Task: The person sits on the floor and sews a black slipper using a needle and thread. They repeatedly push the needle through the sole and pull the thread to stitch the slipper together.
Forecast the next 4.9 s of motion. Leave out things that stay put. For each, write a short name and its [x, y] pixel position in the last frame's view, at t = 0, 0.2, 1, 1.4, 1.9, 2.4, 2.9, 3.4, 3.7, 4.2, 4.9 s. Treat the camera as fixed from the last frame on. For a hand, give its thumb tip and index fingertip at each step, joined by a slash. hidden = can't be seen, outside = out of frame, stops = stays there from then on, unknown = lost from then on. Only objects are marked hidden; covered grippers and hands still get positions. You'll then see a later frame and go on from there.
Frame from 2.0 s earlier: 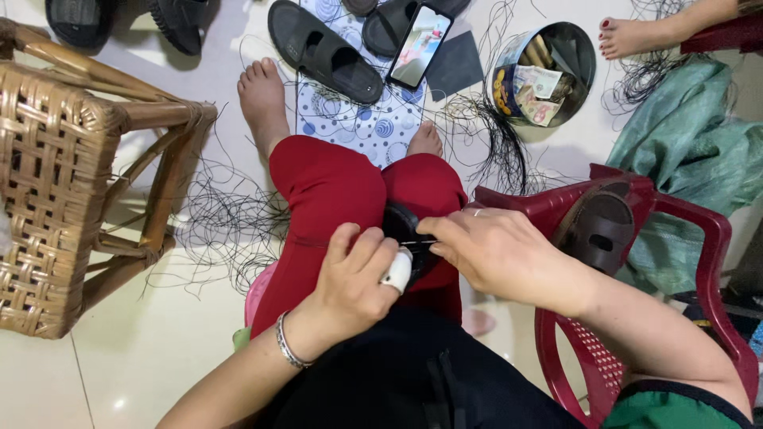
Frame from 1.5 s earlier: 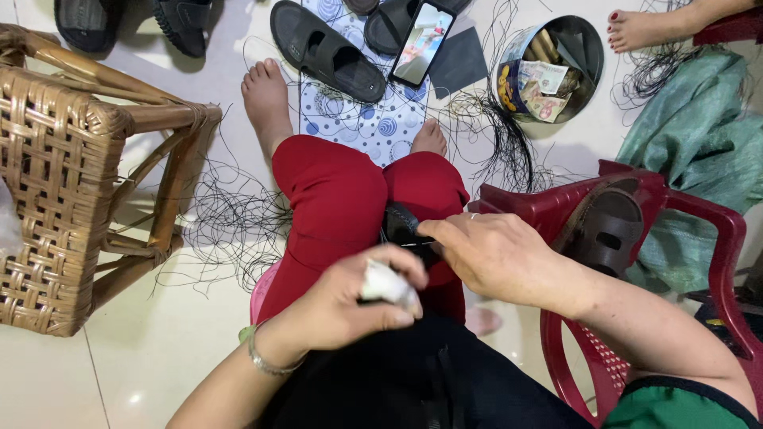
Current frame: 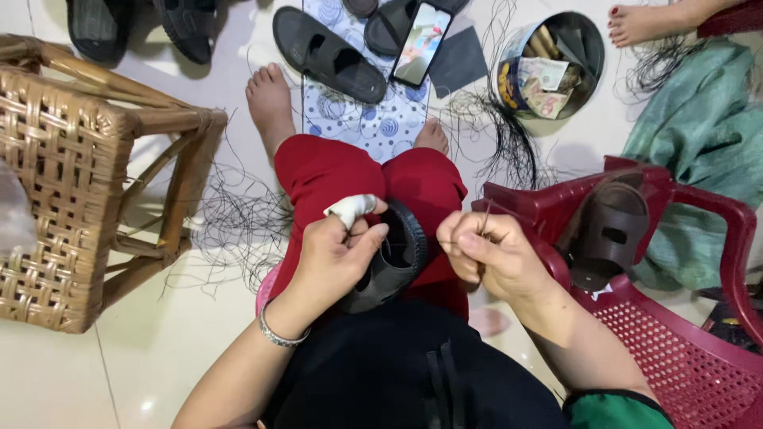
black slipper: [391, 255] [391, 255] [391, 255] [391, 255] [391, 255] [391, 255] [391, 255] [391, 255] [391, 255] [391, 255] [385, 289]
sewing awl needle: [484, 226] [505, 298] [499, 269] [494, 278] [490, 260] [469, 257] [476, 275] [469, 242] [465, 224] [459, 197] [453, 256]
black sewing thread: [429, 238] [445, 259] [347, 238] [335, 235] [357, 225] [409, 239] [405, 266] [449, 218] [446, 221] [333, 216] [275, 260]
left hand: [381, 229]/[383, 210] [371, 225]/[369, 200] [305, 212]/[310, 195] [265, 203]/[269, 193] [304, 194]/[295, 177] [374, 212]/[366, 216] [359, 228]/[355, 232] [352, 254]/[359, 244] [338, 250]/[369, 249] [217, 153]/[256, 166] [157, 257]/[195, 271]
right hand: [462, 237]/[460, 255] [550, 291]/[542, 309] [469, 269]/[463, 278] [464, 291]/[438, 285] [463, 265]/[444, 243] [438, 258]/[421, 250] [448, 274]/[432, 274] [576, 140]/[577, 145] [554, 167]/[571, 133] [443, 188]/[438, 229] [402, 243]/[396, 199]

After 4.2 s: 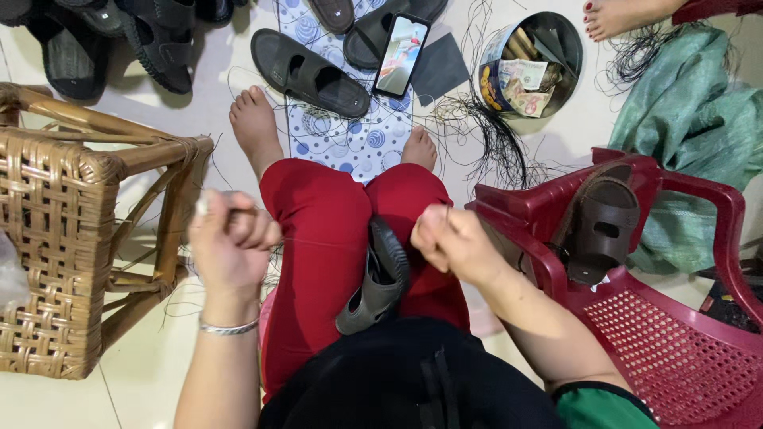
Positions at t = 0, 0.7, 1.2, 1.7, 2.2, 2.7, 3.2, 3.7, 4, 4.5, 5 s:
black slipper: [378, 276] [381, 293] [395, 287] [404, 276] [419, 268] [421, 263] [415, 268] [401, 265] stops
sewing awl needle: [448, 217] [447, 275] [447, 314] [464, 300] [477, 287] [475, 282] [443, 278] [427, 288] [488, 299] [493, 340] [488, 314]
black sewing thread: [325, 244] [270, 326] [278, 311] hidden hidden hidden hidden [313, 298] [320, 296] [440, 304] [437, 311]
left hand: [204, 194]/[244, 203] [151, 309]/[191, 319] [179, 321]/[192, 331] [386, 300]/[360, 267] [431, 298]/[419, 238] [432, 290]/[421, 234] [425, 292]/[411, 236] [398, 290]/[402, 275] [419, 295]/[423, 268] [386, 277]/[389, 261] [360, 285]/[356, 264]
right hand: [431, 209]/[431, 249] [396, 268]/[386, 225] [428, 289]/[439, 274] [470, 316]/[450, 289] [482, 296]/[450, 287] [486, 293]/[449, 277] [450, 283]/[429, 278] [448, 293]/[433, 282] [495, 312]/[451, 298] [513, 306]/[518, 332] [465, 320]/[464, 334]

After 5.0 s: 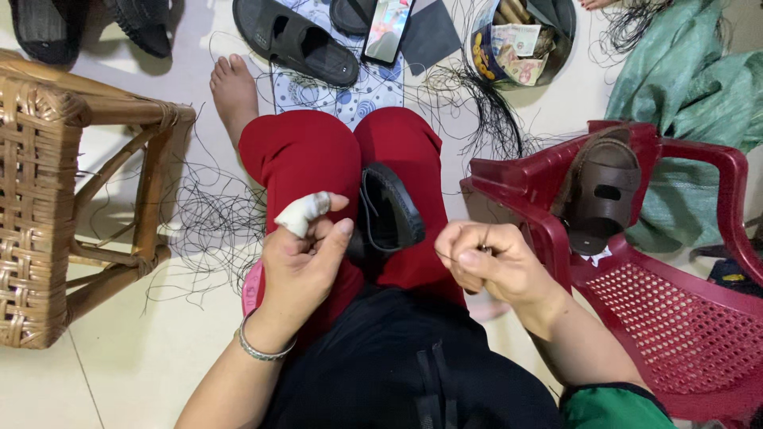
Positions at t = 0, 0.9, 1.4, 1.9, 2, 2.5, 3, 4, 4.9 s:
black slipper: [386, 212] [386, 212] [386, 212] [386, 212] [386, 212] [386, 212] [402, 207] [384, 204] [384, 204]
sewing awl needle: [485, 248] [474, 247] [469, 247] [473, 187] [472, 184] [475, 206] [472, 218] [424, 219] [449, 226]
black sewing thread: [429, 244] [390, 225] [320, 256] [305, 216] [297, 218] [310, 226] [287, 228] [308, 237] [297, 239]
left hand: [345, 223]/[340, 200] [326, 239]/[330, 210] [427, 298]/[417, 310] [391, 221]/[362, 246] [389, 222]/[362, 237] [142, 212]/[154, 224] [425, 240]/[396, 179] [426, 265]/[418, 267] [397, 244]/[379, 197]
right hand: [461, 255]/[460, 273] [665, 143]/[641, 125] [437, 240]/[425, 238] [459, 186]/[445, 216] [459, 180]/[448, 213] [479, 243]/[454, 210] [485, 235]/[435, 217] [437, 221]/[424, 205] [478, 227]/[442, 221]

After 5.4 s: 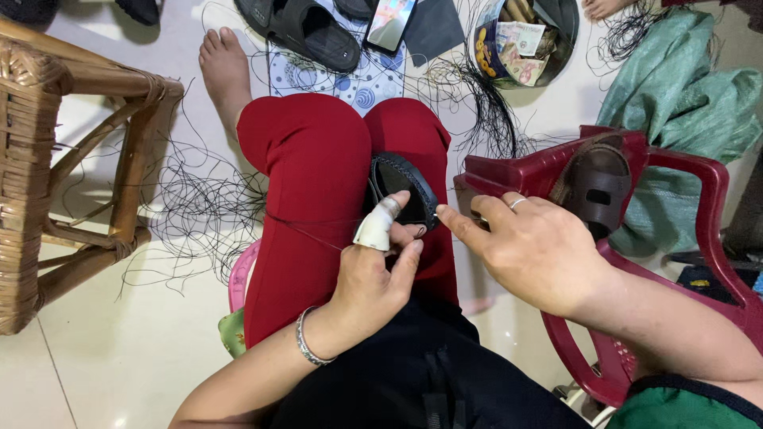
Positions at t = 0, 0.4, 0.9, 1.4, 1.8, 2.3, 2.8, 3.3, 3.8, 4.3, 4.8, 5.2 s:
black slipper: [403, 197] [403, 197] [403, 197] [403, 197] [403, 197] [413, 192] [409, 180] [414, 180] [418, 184] [422, 190] [421, 188] [411, 191]
sewing awl needle: [470, 218] [415, 218] [510, 227] [491, 231] [484, 224] [477, 217] [472, 212] [458, 220] [447, 207] stops
black sewing thread: [308, 234] [299, 226] [456, 223] [434, 244] [396, 240] [464, 185] [440, 199] [431, 203] [429, 191] [426, 193] stops
left hand: [417, 245]/[402, 196] [410, 218]/[410, 215] [408, 212]/[405, 154] [347, 199]/[331, 160] [384, 253]/[382, 212] [401, 225]/[414, 196] [425, 220]/[420, 223] [425, 225]/[410, 223] [413, 215]/[424, 201] [431, 224]/[429, 199] [430, 219]/[430, 195] [415, 211]/[418, 195]
right hand: [490, 224]/[446, 209] [443, 220]/[437, 218] [539, 232]/[516, 210] [469, 243]/[453, 261] [408, 241]/[408, 234] [662, 123]/[669, 115] [449, 199]/[446, 189] [433, 206]/[426, 198] [434, 193]/[428, 185] stops

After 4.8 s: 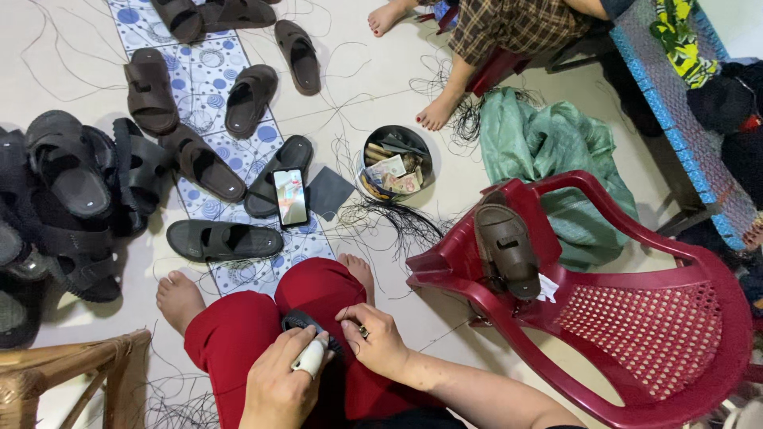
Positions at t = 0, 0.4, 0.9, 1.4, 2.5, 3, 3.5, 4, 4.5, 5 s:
black slipper: [310, 334] [312, 337] [309, 336] [303, 336] [279, 344] [279, 344] [279, 344] [279, 344] [279, 344] [294, 358]
sewing awl needle: [361, 330] [361, 330] [361, 331] [361, 330] [366, 338] [396, 367] [382, 349] [353, 303] [316, 393] hidden
black sewing thread: [341, 323] [340, 325] [344, 325] [344, 332] [337, 335] [359, 373] [336, 361] [256, 380] [251, 383] [248, 385]
left hand: [332, 352]/[321, 334] [324, 351]/[321, 337] [327, 350]/[322, 334] [326, 347]/[317, 340] [317, 399]/[311, 369] [332, 428]/outside [220, 390]/[223, 358] [156, 378]/[169, 364] [274, 400]/[273, 364] [156, 419]/outside
right hand: [347, 321]/[338, 318] [346, 321]/[338, 317] [347, 320]/[338, 317] [347, 320]/[339, 316] [345, 340]/[332, 327] [366, 377]/[357, 374] [354, 359]/[350, 367] [332, 314]/[335, 325] [268, 404]/[261, 392] [296, 363]/[283, 331]

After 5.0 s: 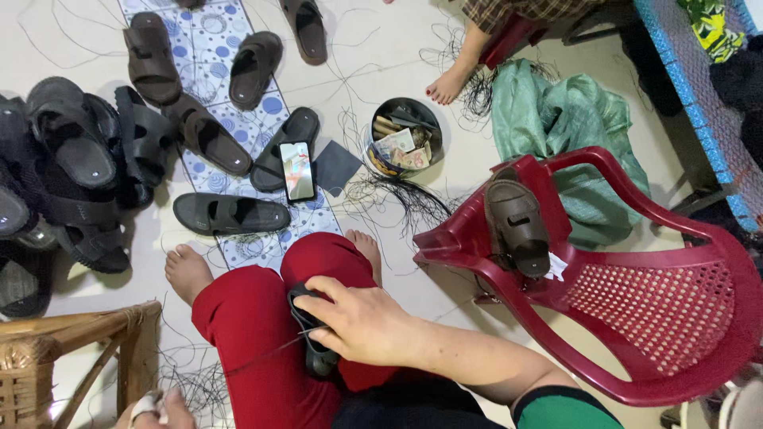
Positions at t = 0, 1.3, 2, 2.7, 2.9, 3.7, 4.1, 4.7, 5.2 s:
black slipper: [312, 328] [316, 329] [317, 323] [326, 312] [327, 311] [325, 310] [303, 315] stops
sewing awl needle: hidden hidden [373, 320] [388, 309] [392, 305] [383, 307] [347, 329] [351, 331] [440, 249]
black sewing thread: [262, 355] [258, 403] [248, 409] [248, 409] [248, 409] [248, 409] [248, 409] [241, 407] [369, 319]
left hand: [174, 385]/[158, 395] outside [355, 352]/[310, 305] [365, 335]/[321, 295] [366, 337]/[319, 296] [365, 331]/[325, 292] [345, 354]/[312, 324] [325, 359]/[325, 353] [314, 344]/[296, 314]
right hand: [315, 333]/[301, 302] [345, 343]/[326, 331] [385, 326]/[353, 325] [398, 366]/[364, 312] [407, 307]/[369, 312] [394, 311]/[363, 312] [358, 329]/[350, 319] [372, 329]/[354, 318] [452, 254]/[424, 237]

